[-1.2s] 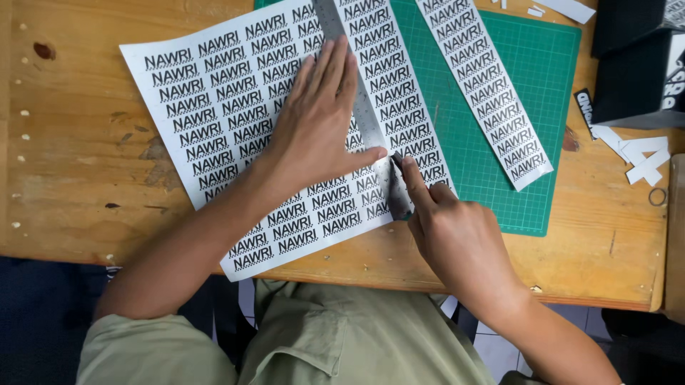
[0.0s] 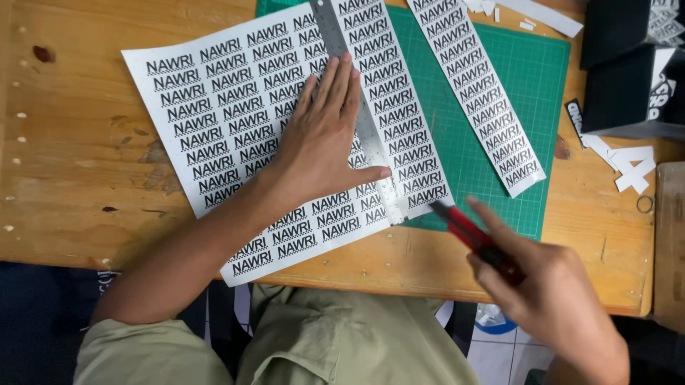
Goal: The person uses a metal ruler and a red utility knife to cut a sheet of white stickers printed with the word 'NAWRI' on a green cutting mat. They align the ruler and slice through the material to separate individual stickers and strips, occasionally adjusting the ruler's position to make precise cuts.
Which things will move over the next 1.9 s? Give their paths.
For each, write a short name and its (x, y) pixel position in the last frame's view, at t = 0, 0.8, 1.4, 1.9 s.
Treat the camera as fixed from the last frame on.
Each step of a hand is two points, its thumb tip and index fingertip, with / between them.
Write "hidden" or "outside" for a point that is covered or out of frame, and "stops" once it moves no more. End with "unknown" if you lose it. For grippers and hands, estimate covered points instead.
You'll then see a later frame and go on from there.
metal ruler: (361, 111) (360, 116) (364, 134) (365, 141)
red utility knife: (477, 242) (434, 88) (442, 94) (409, 24)
large NAWRI sticker sheet: (257, 139) (257, 139) (271, 139) (274, 135)
NAWRI sticker strip: (397, 101) (402, 103) (408, 113) (407, 114)
left hand: (392, 173)/(358, 69) (389, 168)/(360, 66) (389, 179)/(367, 87) (381, 156)/(361, 43)
right hand: (476, 265)/(475, 201) (412, 106)/(421, 110) (422, 119)/(432, 124) (390, 43)/(415, 58)

